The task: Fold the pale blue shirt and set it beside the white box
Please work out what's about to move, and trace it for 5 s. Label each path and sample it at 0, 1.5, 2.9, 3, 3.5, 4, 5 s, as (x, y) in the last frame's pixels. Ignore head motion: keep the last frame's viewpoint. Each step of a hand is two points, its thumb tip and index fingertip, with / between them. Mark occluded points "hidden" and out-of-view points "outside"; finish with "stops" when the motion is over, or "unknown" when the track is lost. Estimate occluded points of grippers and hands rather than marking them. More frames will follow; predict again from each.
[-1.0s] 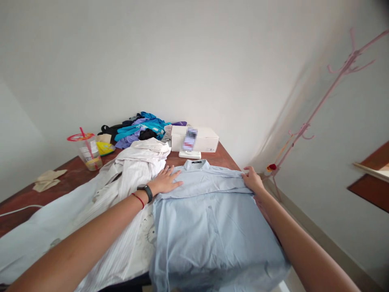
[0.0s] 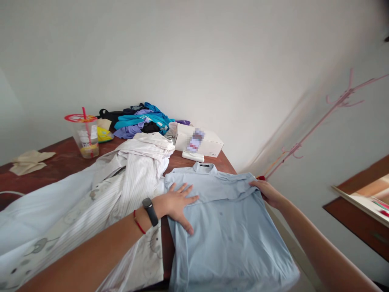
pale blue shirt: (224, 225) (222, 228) (217, 230) (217, 230) (217, 232) (217, 232) (209, 234)
left hand: (190, 234)/(200, 196) (225, 197)/(222, 184) (220, 171)/(216, 169) (222, 174)/(215, 167) (223, 177)/(220, 183) (222, 176)/(221, 180) (221, 178)/(219, 173)
right hand: (247, 182)/(249, 186) (259, 185)/(258, 183) (226, 187)/(220, 176) (222, 190)/(215, 178) (231, 208)/(228, 195) (260, 239)/(266, 245) outside

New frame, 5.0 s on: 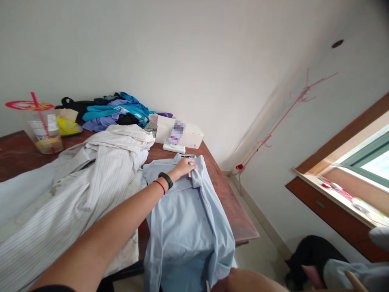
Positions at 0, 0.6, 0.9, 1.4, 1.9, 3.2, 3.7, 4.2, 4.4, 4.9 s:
pale blue shirt: (185, 217) (187, 215) (187, 216) (188, 214) (190, 211) (193, 217) (193, 217) (192, 212) stops
left hand: (199, 168)/(197, 163) (193, 176)/(195, 165) (205, 175)/(209, 164) (196, 176)/(196, 166) (198, 178)/(192, 164) (196, 178)/(191, 164) (196, 177)/(191, 164) (200, 173)/(200, 157) (198, 174)/(204, 163) (199, 175)/(206, 174)
right hand: outside (196, 191)/(195, 175) (192, 196)/(189, 184) (201, 174)/(196, 171) (193, 168)/(194, 162) (194, 170)/(189, 163) (194, 169)/(191, 162) (207, 158)/(194, 154) (202, 160)/(189, 158) (201, 169)/(192, 172)

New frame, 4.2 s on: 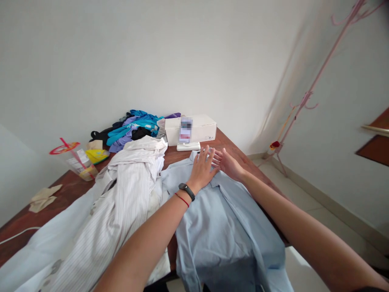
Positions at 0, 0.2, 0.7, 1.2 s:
left hand: (219, 168)/(214, 150) (217, 169)/(220, 155) (217, 170)/(225, 168) (219, 175)/(226, 172)
right hand: (222, 149)/(208, 148) (216, 154)/(202, 155) (216, 164)/(208, 169) (214, 169)/(208, 172)

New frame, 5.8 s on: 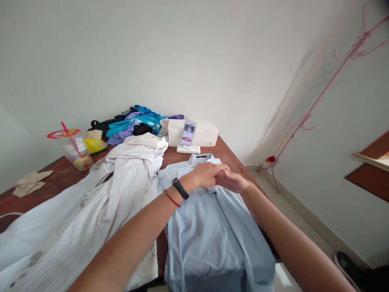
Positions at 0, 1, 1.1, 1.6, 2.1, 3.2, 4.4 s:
pale blue shirt: (210, 221) (211, 224) (211, 224) (214, 225) (211, 225) (219, 228) (231, 219)
left hand: (216, 179)/(230, 175) (161, 192)/(161, 182) (163, 194)/(163, 187) (175, 191)/(172, 183) (175, 181)/(171, 174) (225, 184)/(222, 179) outside
right hand: (222, 171)/(208, 175) (212, 171)/(210, 173) (210, 173)/(208, 173) (204, 175)/(202, 164) (200, 183)/(199, 168) (210, 163)/(211, 172) (216, 163)/(214, 164)

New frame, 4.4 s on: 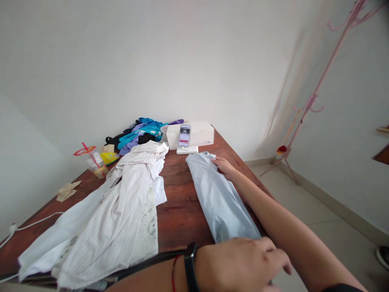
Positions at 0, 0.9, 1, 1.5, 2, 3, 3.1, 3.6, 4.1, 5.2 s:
pale blue shirt: (222, 207) (222, 206) (223, 206) (226, 207) (231, 213) (228, 204) (227, 204) (229, 207) stops
left hand: outside/(290, 268) (261, 268)/(271, 265) (259, 263)/(264, 257) (294, 275)/(284, 265) (231, 193)/(231, 189) (204, 179)/(202, 170) (204, 179)/(202, 170) (203, 177)/(202, 170) (204, 180)/(202, 171) (204, 182)/(202, 171)
right hand: (209, 159)/(208, 160) (209, 166)/(208, 162) (210, 166)/(209, 161) (211, 161)/(209, 158) (216, 161)/(215, 158) (217, 156)/(218, 156) (212, 158)/(211, 156) (203, 174)/(203, 163) (202, 175)/(203, 164) (213, 165)/(214, 160)

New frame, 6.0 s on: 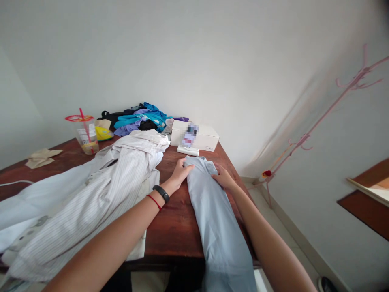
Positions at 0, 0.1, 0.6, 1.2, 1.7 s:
pale blue shirt: (218, 217) (218, 217) (234, 222) (229, 216) (229, 228)
left hand: (194, 165)/(189, 159) (193, 164)/(190, 159) (214, 204)/(220, 190) (212, 275)/(232, 271) (214, 269)/(232, 251)
right hand: (212, 176)/(209, 164) (213, 175)/(211, 163) (232, 171)/(234, 164) (230, 167)/(235, 162) (245, 249)/(240, 218)

